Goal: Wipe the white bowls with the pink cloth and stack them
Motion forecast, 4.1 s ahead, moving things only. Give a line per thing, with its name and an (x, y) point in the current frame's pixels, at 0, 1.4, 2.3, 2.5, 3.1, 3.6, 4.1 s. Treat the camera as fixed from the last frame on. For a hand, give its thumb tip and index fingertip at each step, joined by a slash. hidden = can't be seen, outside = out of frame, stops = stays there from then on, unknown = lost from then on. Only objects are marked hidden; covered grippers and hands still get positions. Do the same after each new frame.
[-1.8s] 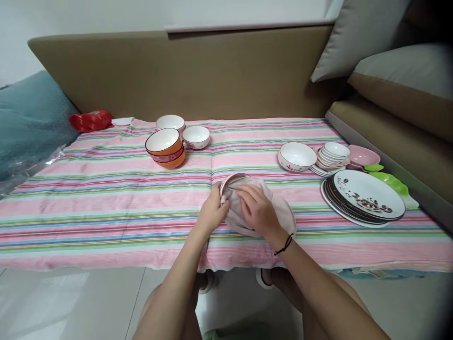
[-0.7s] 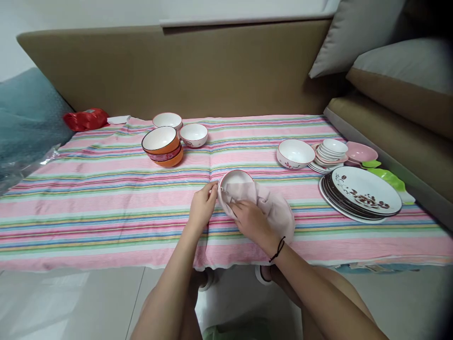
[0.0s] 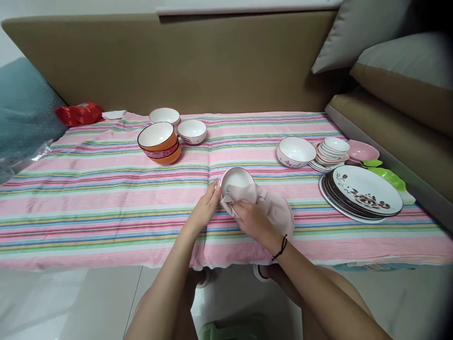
white bowl with floral pattern: (237, 188) (240, 188) (242, 203) (243, 202) (240, 195) (235, 192) (237, 189)
pink cloth: (265, 208) (266, 211) (266, 223) (270, 218) (265, 212) (258, 214) (260, 221)
left hand: (221, 186)/(225, 179) (227, 194)/(225, 192) (226, 202)/(216, 188) (235, 209)/(226, 187) (233, 196)/(229, 185) (206, 184)/(218, 178) (225, 187)/(223, 181)
right hand: (237, 211)/(231, 215) (231, 212)/(234, 207) (226, 231)/(230, 213) (228, 230)/(231, 215) (233, 220)/(230, 202) (220, 216)/(229, 207) (228, 208)/(229, 208)

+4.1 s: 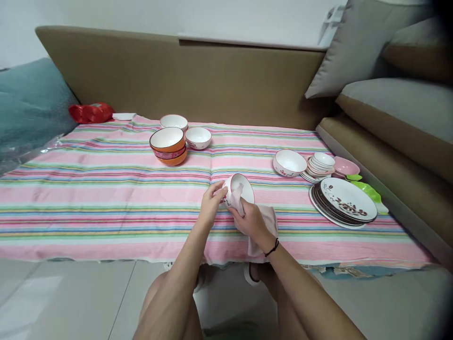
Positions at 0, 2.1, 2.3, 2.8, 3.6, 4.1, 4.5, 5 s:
pink cloth: (258, 221) (254, 209) (257, 220) (250, 221) (247, 216) stops
right hand: (229, 207)/(230, 208) (229, 216)/(227, 199) (227, 220)/(225, 202) (248, 200)/(253, 192) (246, 203)/(241, 205) (260, 190)/(258, 193) (252, 194)/(252, 181) (250, 191)/(252, 181)

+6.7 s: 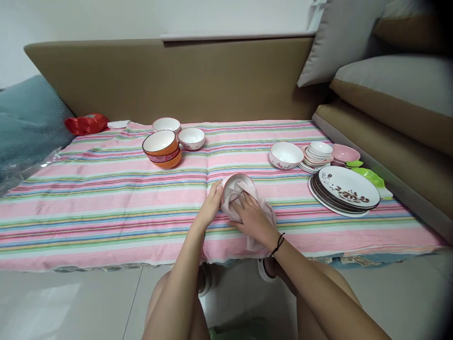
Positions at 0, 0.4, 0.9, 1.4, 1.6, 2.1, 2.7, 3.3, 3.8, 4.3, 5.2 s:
pink cloth: (251, 212) (251, 211) (248, 212) (244, 213) (243, 216) (242, 215) stops
left hand: (222, 184)/(223, 179) (221, 183)/(225, 181) (227, 188)/(220, 182) (222, 185)/(221, 184) (222, 185)/(221, 186) (219, 185)/(222, 184) (228, 188)/(226, 178) (225, 185)/(222, 181) (226, 186)/(222, 181) (232, 191)/(230, 187) (231, 193)/(226, 183)
right hand: (227, 223)/(227, 204) (235, 214)/(224, 209) (233, 203)/(233, 209) (232, 208)/(229, 210) (235, 214)/(230, 211) (227, 221)/(227, 214) (228, 212)/(224, 205) (237, 213)/(231, 211) (236, 205)/(234, 207) (233, 214)/(230, 213) (237, 210)/(233, 203)

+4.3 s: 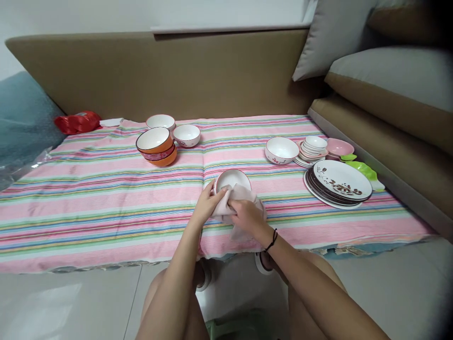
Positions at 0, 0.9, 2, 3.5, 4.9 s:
left hand: (227, 187)/(225, 183) (226, 189)/(222, 180) (225, 183)/(224, 180) (220, 184)/(215, 179) (226, 183)/(222, 171)
right hand: (229, 211)/(227, 209) (233, 206)/(229, 199) (235, 207)/(231, 207) (233, 203)/(231, 202) (229, 207)/(225, 206)

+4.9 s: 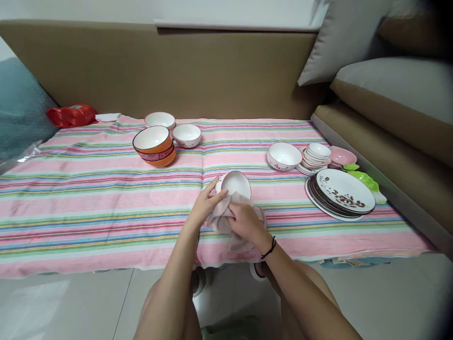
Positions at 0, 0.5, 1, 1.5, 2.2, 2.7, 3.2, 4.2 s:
white bowl with floral pattern: (234, 188) (233, 185) (231, 188) (230, 201) (230, 201) (231, 201) (232, 202) (232, 198)
pink cloth: (235, 218) (236, 219) (234, 216) (245, 213) stops
left hand: (227, 189)/(223, 176) (226, 191)/(215, 177) (221, 195)/(222, 187) (217, 213)/(215, 197) (221, 224)/(215, 207) stops
right hand: (229, 213)/(224, 212) (228, 206)/(229, 207) (224, 210)/(226, 192) (226, 221)/(223, 214) (228, 223)/(225, 216) (227, 223)/(226, 215) stops

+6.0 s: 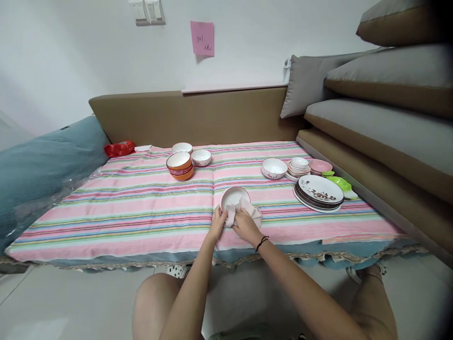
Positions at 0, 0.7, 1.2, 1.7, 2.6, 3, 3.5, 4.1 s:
white bowl with floral pattern: (235, 201) (236, 208) (232, 207) (229, 209) (233, 205) stops
left hand: (225, 207)/(224, 204) (232, 216)/(226, 199) (224, 215)/(218, 200) (220, 215)/(217, 202) (224, 213)/(218, 200) (224, 215)/(217, 202) (226, 212)/(218, 200) (226, 212)/(220, 201)
right hand: (233, 221)/(225, 216) (236, 226)/(232, 214) (230, 228)/(225, 227) (226, 230)/(223, 227) (232, 225)/(229, 225) (235, 225)/(234, 221) (236, 222)/(235, 216) (235, 221)/(235, 215)

